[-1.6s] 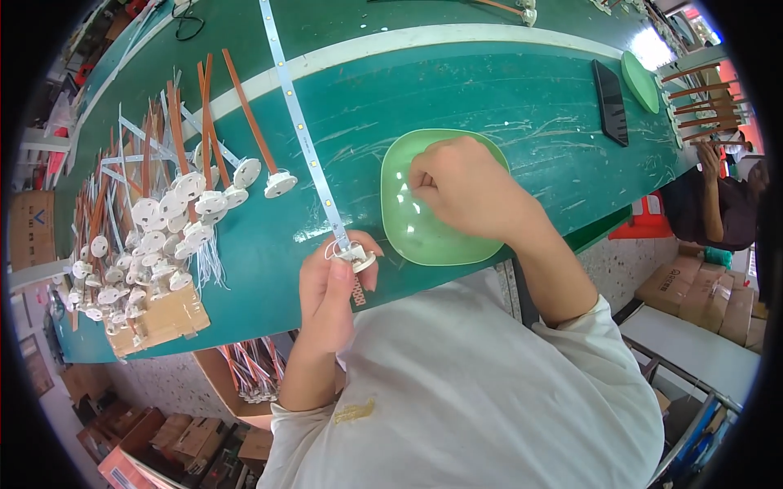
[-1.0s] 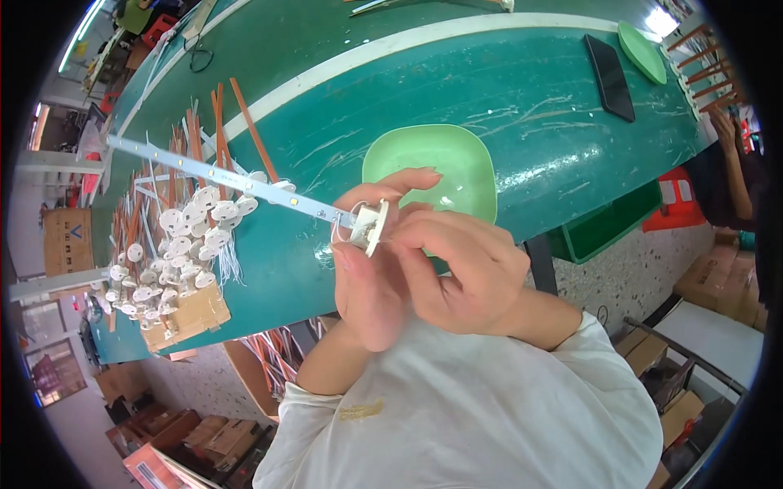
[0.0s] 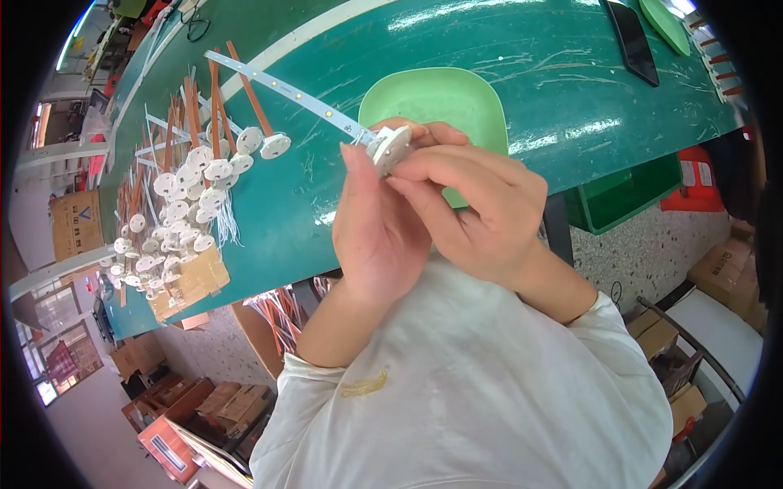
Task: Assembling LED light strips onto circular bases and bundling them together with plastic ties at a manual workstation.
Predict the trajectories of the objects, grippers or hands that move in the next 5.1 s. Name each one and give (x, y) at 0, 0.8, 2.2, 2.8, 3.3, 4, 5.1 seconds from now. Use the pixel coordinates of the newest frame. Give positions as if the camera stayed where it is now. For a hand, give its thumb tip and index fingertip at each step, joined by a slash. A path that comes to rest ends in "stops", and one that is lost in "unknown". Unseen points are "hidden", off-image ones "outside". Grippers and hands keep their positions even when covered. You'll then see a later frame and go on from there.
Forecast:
LED strip with round white base: (306, 100) (312, 96) (291, 112) (264, 89) (130, 140) (182, 75) (182, 75)
LED strip with round white base: hidden hidden hidden hidden outside outside (246, 104)
left hand: (332, 144)/(421, 124) (346, 137)/(418, 120) (326, 158)/(409, 124) (340, 165)/(403, 128) (176, 187)/(170, 212) (321, 199)/(314, 154) (290, 186)/(360, 174)
right hand: (404, 172)/(409, 161) (415, 168)/(413, 144) (415, 177)/(413, 170) (403, 172)/(401, 160) (455, 6)/outside (451, 88)/(448, 73) (406, 157)/(392, 125)

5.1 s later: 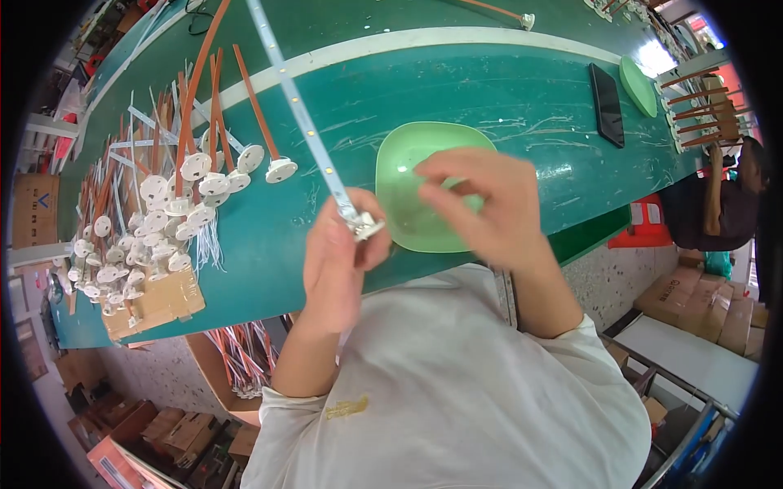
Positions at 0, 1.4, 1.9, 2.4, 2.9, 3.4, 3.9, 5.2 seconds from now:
LED strip with round white base: (303, 122) (341, 82) (369, 69) (429, 109) (397, 116) (376, 80) hidden hidden
LED strip with round white base: (493, 5) (493, 5) (493, 5) (493, 5) (493, 5) (493, 5) (493, 5) outside
left hand: (326, 219)/(382, 214) (316, 140)/(400, 134) (340, 142)/(430, 137) (414, 166)/(481, 161) (401, 167)/(451, 145) (413, 189)/(434, 165) (90, 180)/(92, 198) (333, 252)/(330, 252)
right hand: (428, 204)/(425, 174) (432, 212)/(442, 205) (450, 224)/(452, 216) (478, 213)/(488, 205) (469, 214)/(476, 210) (452, 221)/(469, 214) (487, 188)/(493, 186) (497, 7)/(504, 7)

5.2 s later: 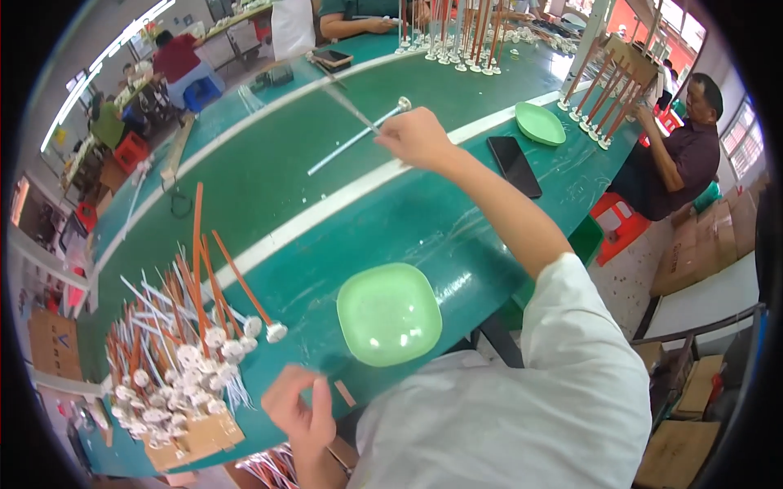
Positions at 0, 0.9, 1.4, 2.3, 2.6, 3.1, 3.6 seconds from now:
LED strip with round white base: (357, 114) (308, 295) (271, 299) (277, 297) (337, 284) (339, 265) (328, 284)
left hand: (318, 378)/(318, 379) (368, 379)/(386, 365) (361, 368)/(358, 357) (315, 337)/(362, 322) (320, 329)/(396, 327) (332, 311)/(401, 299) (383, 314)/(418, 275)
right hand: (382, 143)/(388, 138) (380, 380)/(379, 374) (381, 344)/(371, 335) (387, 344)/(382, 343) (397, 367)/(391, 360) (422, 352)/(422, 347) (424, 312)/(424, 307)

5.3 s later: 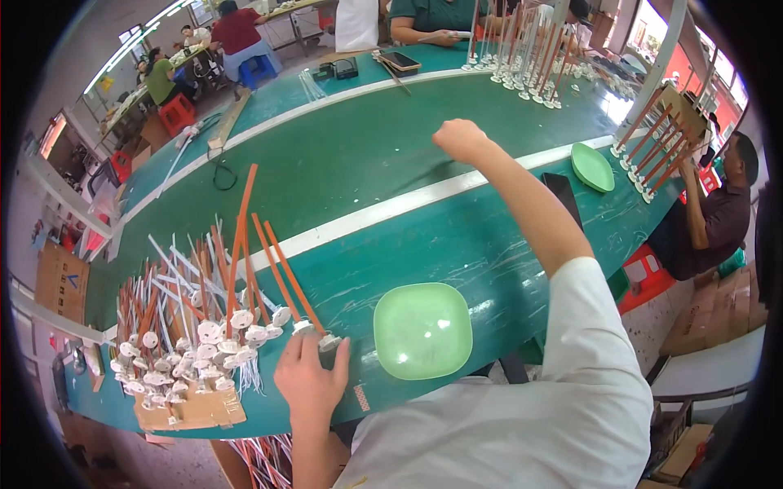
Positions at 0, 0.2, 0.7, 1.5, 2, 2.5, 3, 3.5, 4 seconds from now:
LED strip with round white base: hidden (438, 173) (366, 295) (380, 301) (322, 292) (346, 300) (351, 298) (375, 274) (207, 346)
left hand: (340, 342)/(317, 342) (369, 352)/(363, 330) (395, 366)/(420, 357) (379, 373)/(408, 367) (348, 345)/(384, 329) (335, 327)/(379, 313) (377, 332)/(407, 301) (429, 333)/(448, 306) (287, 380)/(291, 362)
right hand: (449, 146)/(445, 144) (426, 193)/(425, 192) (423, 370)/(421, 363) (450, 353)/(443, 343) (433, 335)/(433, 333) (430, 358)/(431, 350) (434, 344)/(435, 341) (456, 341)/(456, 337) (469, 304)/(476, 298)

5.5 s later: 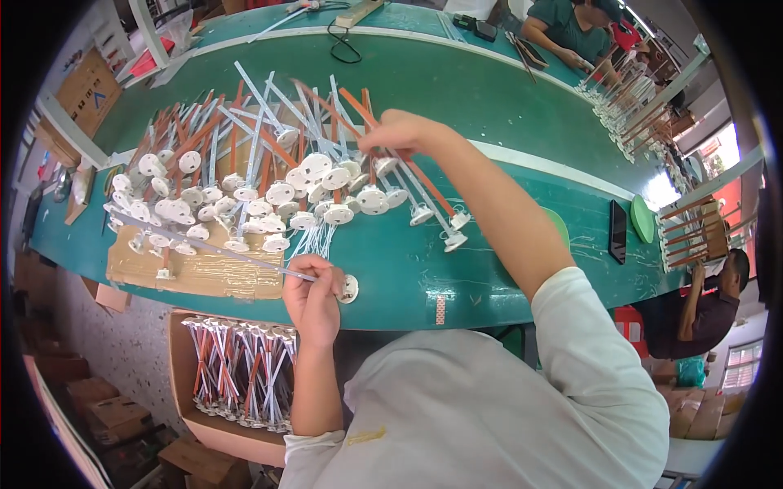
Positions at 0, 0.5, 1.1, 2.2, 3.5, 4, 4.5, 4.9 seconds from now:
LED strip with round white base: (226, 253) (261, 200) (384, 136) hidden hidden hidden hidden hidden
bundle of LED strips with bases: (398, 165) (438, 137) (486, 154) (291, 304) (279, 284) (395, 135) (464, 134) (527, 43)
small bunch of LED strips with bases: hidden hidden hidden hidden (366, 95) (460, 98) hidden hidden
left hand: (328, 270)/(325, 264) (327, 245)/(333, 238) (418, 161)/(427, 167) (248, 278)/(304, 308) (283, 246)/(303, 283) (460, 112)/(406, 89) (484, 90)/(477, 111) (545, 22)/(540, 47)
right hand: (361, 151)/(380, 155) (418, 117)/(415, 122) (466, 130)/(464, 123) (348, 146)/(373, 139) (339, 109)/(353, 121) (445, 101)/(442, 120) (483, 206)/(481, 153) (571, 150)/(569, 141)

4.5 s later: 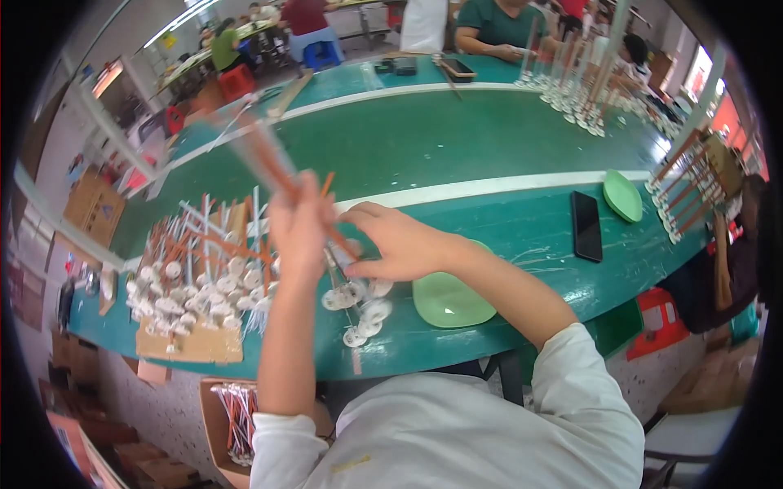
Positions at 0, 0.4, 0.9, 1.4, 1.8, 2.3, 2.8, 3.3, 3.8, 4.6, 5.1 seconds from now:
bundle of LED strips with bases: (308, 214) (317, 108) (368, 136) (380, 132) (344, 148) (338, 256) (224, 305) (186, 394) (198, 348) (341, 305) (332, 315)
thin white plastic tie: hidden hidden hidden hidden hidden hidden hidden (260, 318) (234, 252) (326, 329) (325, 328)
left hand: (303, 172)/(313, 188) (330, 73)/(339, 98) (391, 92)/(376, 74) (399, 79)/(398, 86) (389, 54)/(375, 57) (367, 300)/(363, 269) (253, 328)/(273, 320) (186, 399)/(201, 395) (204, 368)/(225, 351) (344, 328)/(340, 298) (340, 340)/(343, 306)
right hand: (356, 266)/(344, 218) (439, 174)/(435, 165) (322, 87)/(335, 45) (333, 92)/(336, 43) (317, 172)/(322, 145) (289, 235)/(290, 230) (177, 299)/(190, 289) (280, 321)/(278, 319) (243, 238)/(239, 219) (368, 352)/(327, 335) (348, 348)/(319, 334)

